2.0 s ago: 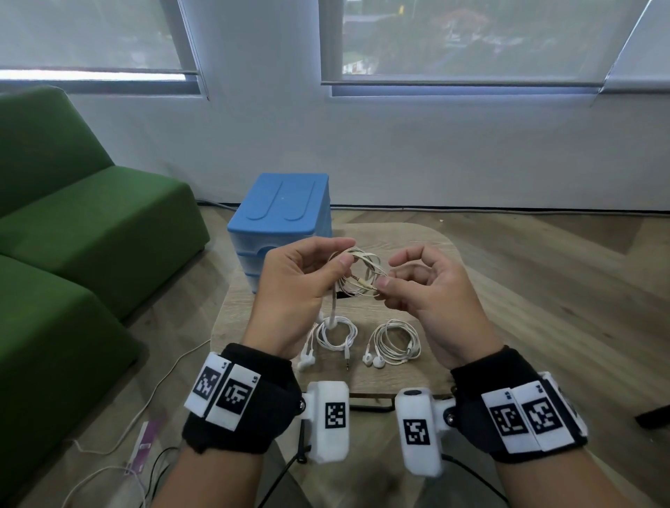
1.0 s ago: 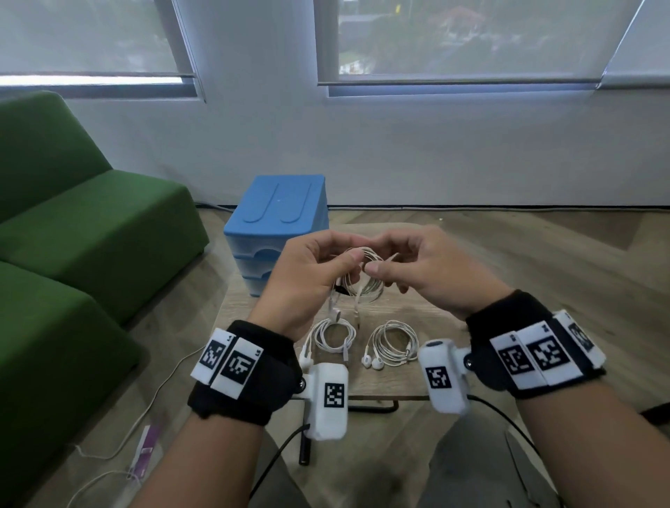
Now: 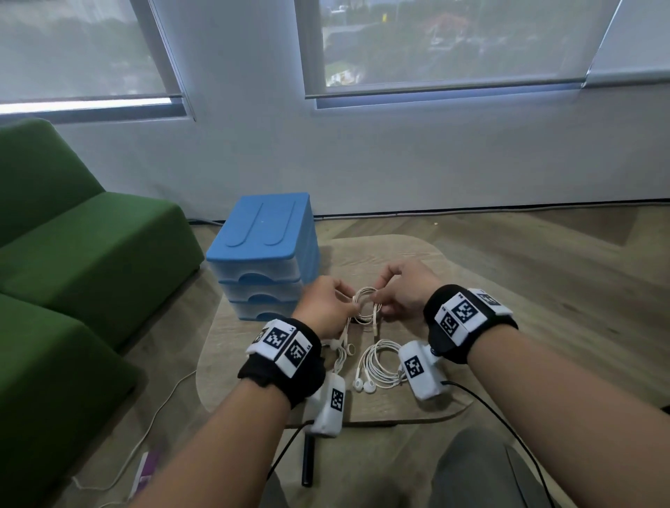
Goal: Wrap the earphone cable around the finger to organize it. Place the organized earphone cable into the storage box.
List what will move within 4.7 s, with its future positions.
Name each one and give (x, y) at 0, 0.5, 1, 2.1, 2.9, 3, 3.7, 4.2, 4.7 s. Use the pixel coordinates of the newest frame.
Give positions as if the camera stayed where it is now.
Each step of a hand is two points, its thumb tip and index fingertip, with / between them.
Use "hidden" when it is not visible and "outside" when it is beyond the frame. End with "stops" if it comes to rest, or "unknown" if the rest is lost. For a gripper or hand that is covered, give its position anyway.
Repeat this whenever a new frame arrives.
off-white coiled earphones: (365, 306) (368, 306) (365, 308) hidden hidden hidden (365, 307) (360, 285) (313, 205)
clear plastic drawer: (254, 270) (254, 270) (254, 270) (257, 277) (246, 307) (249, 305) (235, 317) stops
left hand: (365, 305)/(355, 297) (360, 305)/(353, 291) (352, 271)/(356, 267) (232, 257)/(222, 266) (207, 271)/(218, 236) (206, 272)/(220, 241) (191, 282)/(213, 243) stops
right hand: (375, 301)/(379, 291) (369, 294)/(378, 293) (370, 270)/(373, 268) (269, 247)/(258, 232) (269, 246)/(258, 231) (269, 246)/(258, 232) (366, 299)/(365, 294) (360, 270)/(364, 274) (302, 190)/(305, 192)

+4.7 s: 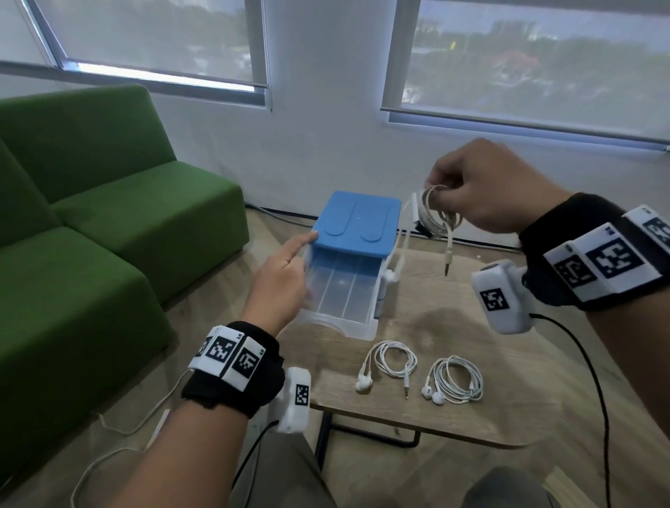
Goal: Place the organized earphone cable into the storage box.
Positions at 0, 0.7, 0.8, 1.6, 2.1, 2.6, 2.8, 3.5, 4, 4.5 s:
off-white coiled earphones: (438, 213) (347, 257) (346, 265) (343, 286) (336, 279) (336, 266) (347, 267) (354, 266) stops
white coiled earphones: (456, 380) (456, 380) (456, 380) (456, 380) (456, 380) (456, 380) (456, 380) (456, 380) (453, 380) (446, 299)
right hand: (428, 196)/(429, 199) (367, 241)/(361, 230) (369, 249)/(360, 243) (352, 285)/(356, 279) (353, 272)/(368, 271) (352, 258)/(369, 248) (358, 258)/(387, 256) (449, 352)/(442, 351) (451, 366)/(454, 361) (445, 280)/(450, 280)

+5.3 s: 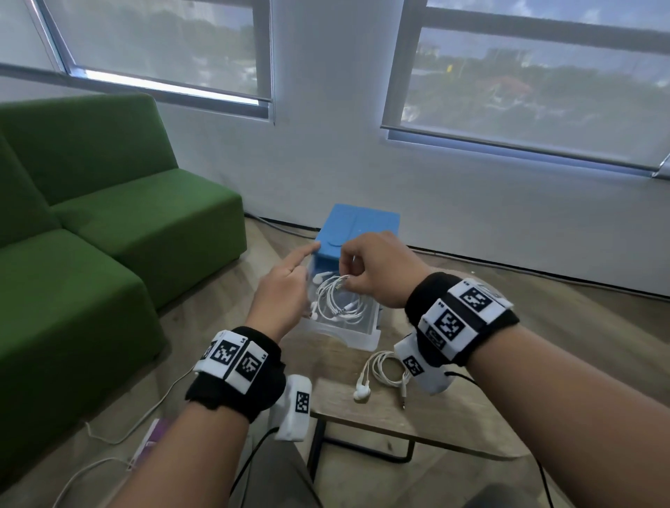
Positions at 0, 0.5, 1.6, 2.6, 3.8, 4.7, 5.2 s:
white coiled earphones: (385, 370) (385, 370) (392, 370) (349, 265) (330, 290) hidden hidden
clear plastic drawer: (343, 312) (343, 312) (343, 312) (343, 312) (343, 312) (352, 280) (351, 274)
left hand: (295, 267)/(321, 237) (296, 269)/(322, 238) (297, 270)/(324, 240) (306, 265)/(329, 243) (300, 268)/(323, 240) (311, 270)/(327, 245) (329, 270)/(338, 230)
right hand: (345, 282)/(347, 277) (353, 281)/(358, 289) (393, 350)/(399, 352) (346, 242)/(348, 242) (341, 270)/(340, 281) (369, 286)/(387, 234) (371, 277)/(385, 231)

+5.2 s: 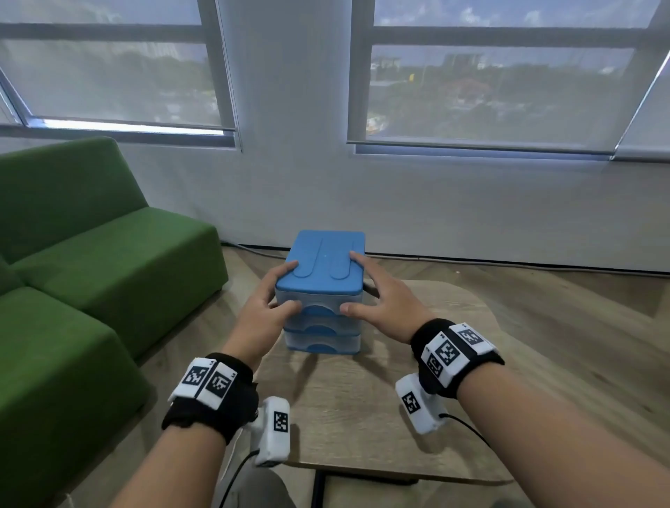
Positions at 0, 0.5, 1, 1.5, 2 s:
left hand: (297, 303)/(300, 260) (294, 298)/(299, 262) (296, 297)/(300, 265) (297, 280)/(296, 266) (309, 275)/(300, 260)
right hand: (338, 307)/(350, 254) (343, 305)/(347, 256) (346, 303)/(347, 256) (347, 306)/(345, 257) (365, 306)/(350, 256)

